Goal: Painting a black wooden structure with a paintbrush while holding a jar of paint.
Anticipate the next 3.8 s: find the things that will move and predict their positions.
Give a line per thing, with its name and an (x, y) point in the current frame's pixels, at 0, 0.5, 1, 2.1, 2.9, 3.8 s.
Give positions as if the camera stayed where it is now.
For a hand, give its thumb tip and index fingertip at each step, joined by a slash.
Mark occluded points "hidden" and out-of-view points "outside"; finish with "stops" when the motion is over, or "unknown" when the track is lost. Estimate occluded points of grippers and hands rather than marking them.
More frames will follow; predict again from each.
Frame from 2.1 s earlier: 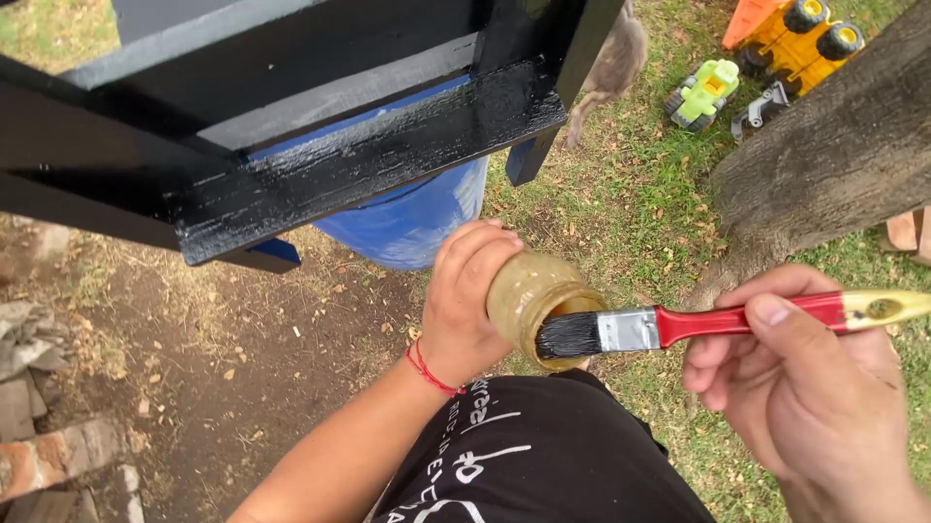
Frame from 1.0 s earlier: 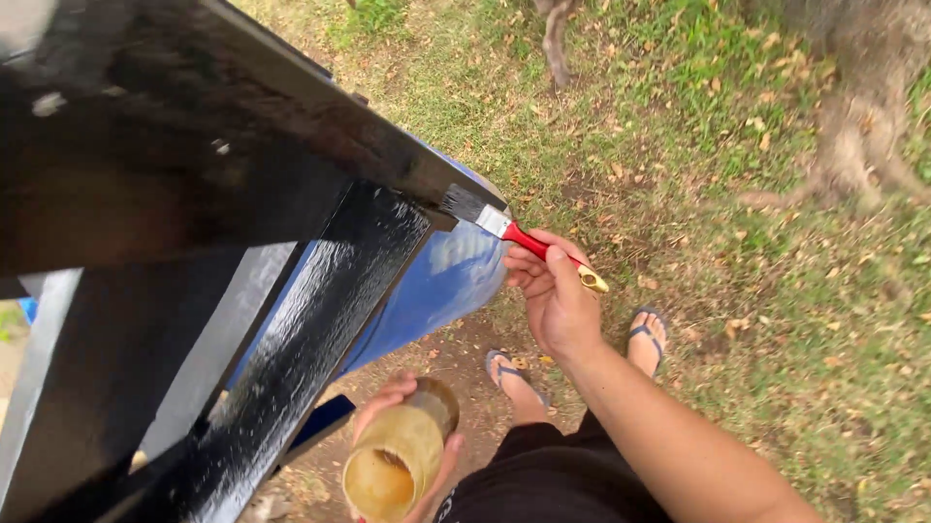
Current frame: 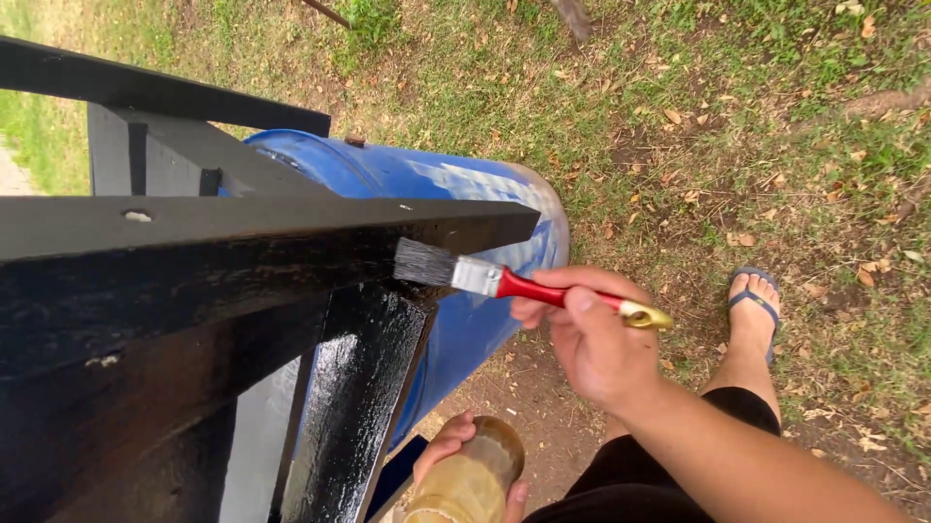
red-handled paintbrush: (527, 288) (558, 269) (540, 288) (540, 237) (552, 269) (596, 250)
glass jar of amber varnish: (465, 477) (475, 470) (469, 473) (479, 463) (478, 458) (474, 457)
right hand: (570, 300)/(543, 282) (571, 283)/(558, 268) (559, 307)/(543, 298) (545, 239)/(527, 231) (550, 283)/(539, 262) (603, 256)/(595, 246)

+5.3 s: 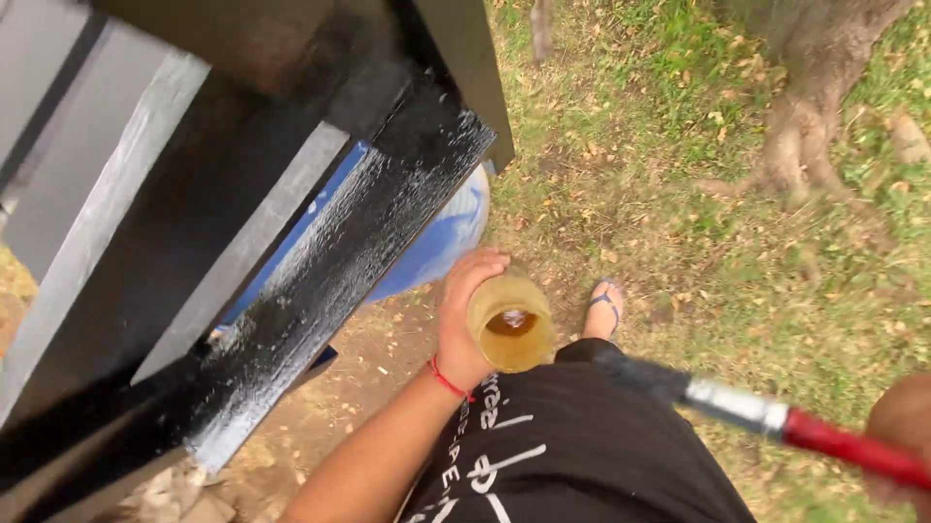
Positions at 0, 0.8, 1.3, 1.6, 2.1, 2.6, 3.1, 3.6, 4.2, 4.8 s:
red-handled paintbrush: (815, 433) (551, 455) (571, 443) (624, 395) (700, 285) (558, 195) (549, 188) (550, 192) (553, 197) (527, 191)
glass jar of amber varnish: (511, 321) (494, 335) (507, 342) (513, 341) (504, 290) (460, 313) (468, 308) (463, 308) (460, 304) (472, 305)
left hand: (536, 308)/(504, 266) (507, 310)/(481, 275) (516, 321)/(490, 283) (524, 308)/(494, 281) (547, 295)/(495, 240) (504, 315)/(466, 267) (504, 316)/(469, 273) (495, 319)/(464, 274) (491, 315)/(459, 272) (501, 318)/(471, 276)
right hand: (848, 515)/(840, 495) (560, 492)/(551, 440) (564, 464)/(561, 418) (656, 382)/(626, 388) (747, 278)/(717, 291) (572, 199)/(560, 191) (572, 193)/(555, 185) (562, 197)/(553, 189) (557, 205)/(547, 197) (543, 200)/(527, 190)

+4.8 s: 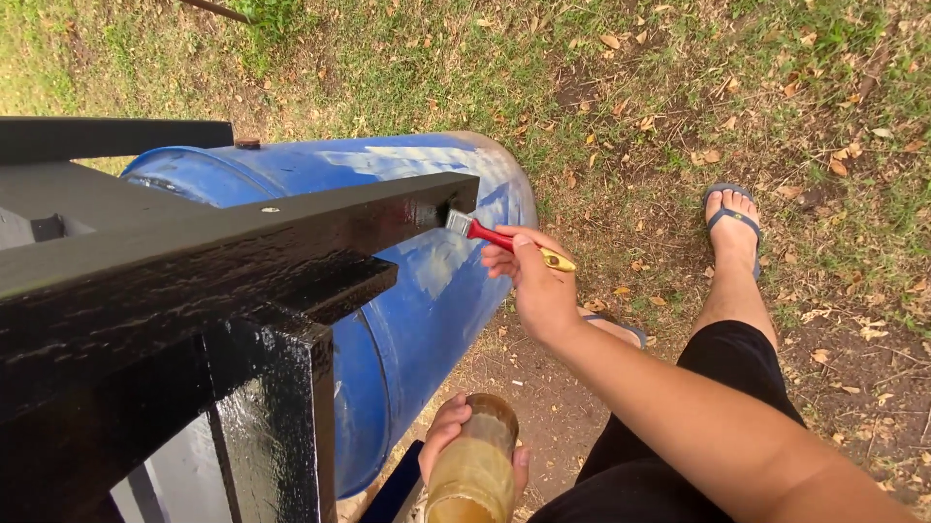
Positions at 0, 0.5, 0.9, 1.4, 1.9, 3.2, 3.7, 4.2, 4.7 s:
red-handled paintbrush: (495, 238) (500, 247) (506, 236) (494, 231) (478, 258) (415, 290) (518, 212) (463, 227) (523, 240)
glass jar of amber varnish: (473, 463) (478, 465) (477, 460) (485, 459) (485, 459) (490, 453) (495, 439) stops
left hand: (523, 454)/(456, 423) (528, 451)/(460, 421) (527, 448)/(460, 416) (533, 449)/(464, 420) (533, 450)/(464, 422) (542, 441)/(473, 410) stops
right hand: (520, 239)/(495, 235) (511, 255)/(500, 242) (525, 236)/(505, 227) (508, 242)/(495, 224) (503, 268)/(482, 252) (469, 285)/(430, 277) (529, 220)/(517, 211) (515, 236)/(482, 222) (534, 273)/(528, 250)

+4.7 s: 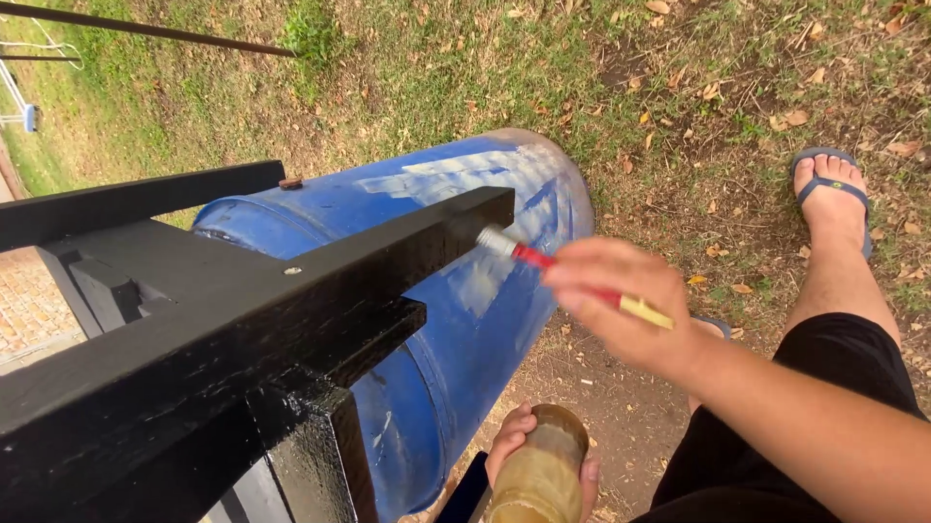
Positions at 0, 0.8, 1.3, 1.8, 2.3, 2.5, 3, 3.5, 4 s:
red-handled paintbrush: (545, 263) (568, 222) (578, 198) (574, 228) (553, 221) (600, 211) (596, 240) (500, 304) (566, 234)
glass jar of amber varnish: (540, 469) (541, 465) (542, 456) (540, 453) (544, 446) (546, 445) (546, 451) (548, 451) (552, 465)
left hand: (590, 462)/(519, 432) (590, 461)/(521, 427) (592, 457)/(522, 423) (590, 449)/(523, 415) (595, 447)/(527, 416) (596, 444)/(528, 414) (595, 447)/(529, 415) (595, 450)/(528, 421) (600, 460)/(535, 427)
right hand: (561, 297)/(551, 274) (576, 235)/(565, 226) (587, 196)/(570, 197) (574, 249)/(562, 236) (564, 237)/(552, 228) (603, 218)/(593, 206) (603, 251)/(590, 242) (534, 307)/(509, 297) (575, 243)/(563, 234)

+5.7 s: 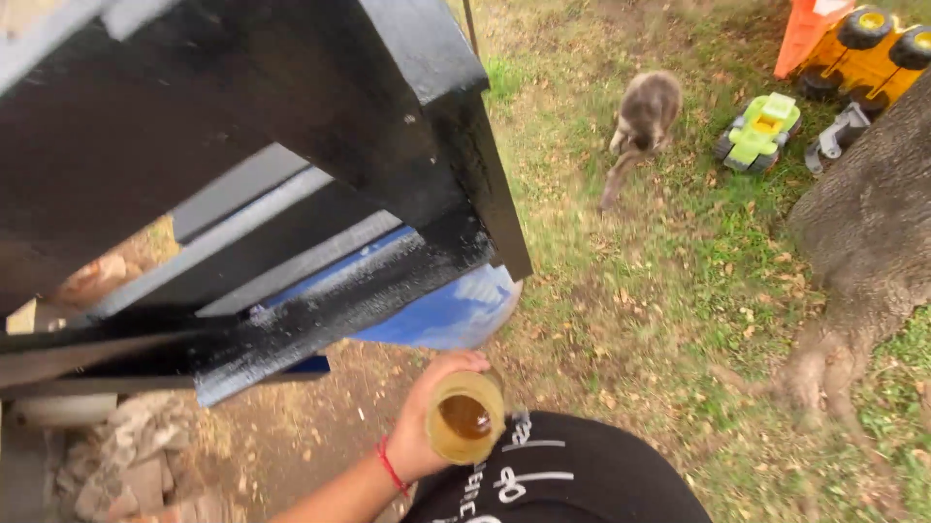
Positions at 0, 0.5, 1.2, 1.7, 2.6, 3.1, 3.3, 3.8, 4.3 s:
red-handled paintbrush: hidden (888, 323) (907, 200) (844, 166) (821, 140) outside outside outside (783, 144)
glass jar of amber varnish: (465, 414) (457, 362) (658, 372) (840, 504) outside (735, 334) (713, 203) (688, 176) (687, 266)
left hand: (498, 434)/(480, 367) (510, 362)/(470, 310) (694, 347)/(628, 327) (853, 443)/(769, 453) outside (752, 278)/(679, 301) (714, 172)/(656, 197) (668, 178)/(624, 195) (648, 256)/(614, 271)

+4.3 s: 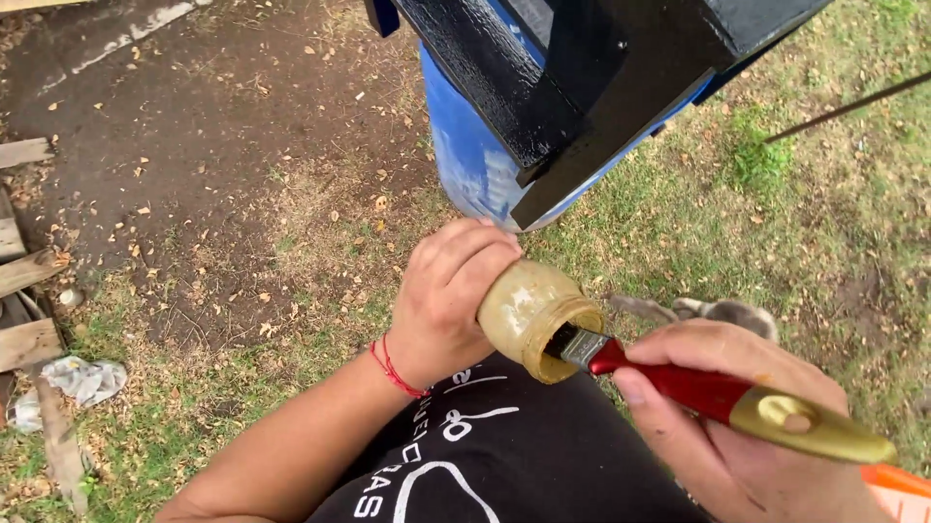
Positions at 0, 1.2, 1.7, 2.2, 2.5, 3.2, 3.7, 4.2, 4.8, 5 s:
red-handled paintbrush: (669, 378) (868, 219) (766, 200) (742, 190) (710, 202) (726, 181) (769, 153) (732, 204) (721, 159) (764, 175)
glass jar of amber varnish: (538, 320) (654, 229) (565, 216) (521, 235) (512, 247) (478, 272) (470, 276) (450, 273) (443, 267) (434, 268)
left hand: (544, 287)/(522, 251) (670, 252)/(639, 187) (597, 248)/(575, 194) (558, 261)/(534, 203) (549, 274)/(520, 214) (527, 295)/(484, 242) (522, 302)/(474, 251) (499, 306)/(462, 252) (492, 301)/(452, 241) (483, 299)/(448, 247)
right hand: (622, 377)/(629, 350) (900, 190)/(898, 225) (770, 221)/(776, 192) (737, 208)/(743, 186) (704, 207)/(709, 195) (730, 199)/(727, 177) (760, 167)/(764, 150) (721, 213)/(720, 198) (709, 168)/(709, 155) (757, 188)/(759, 174)

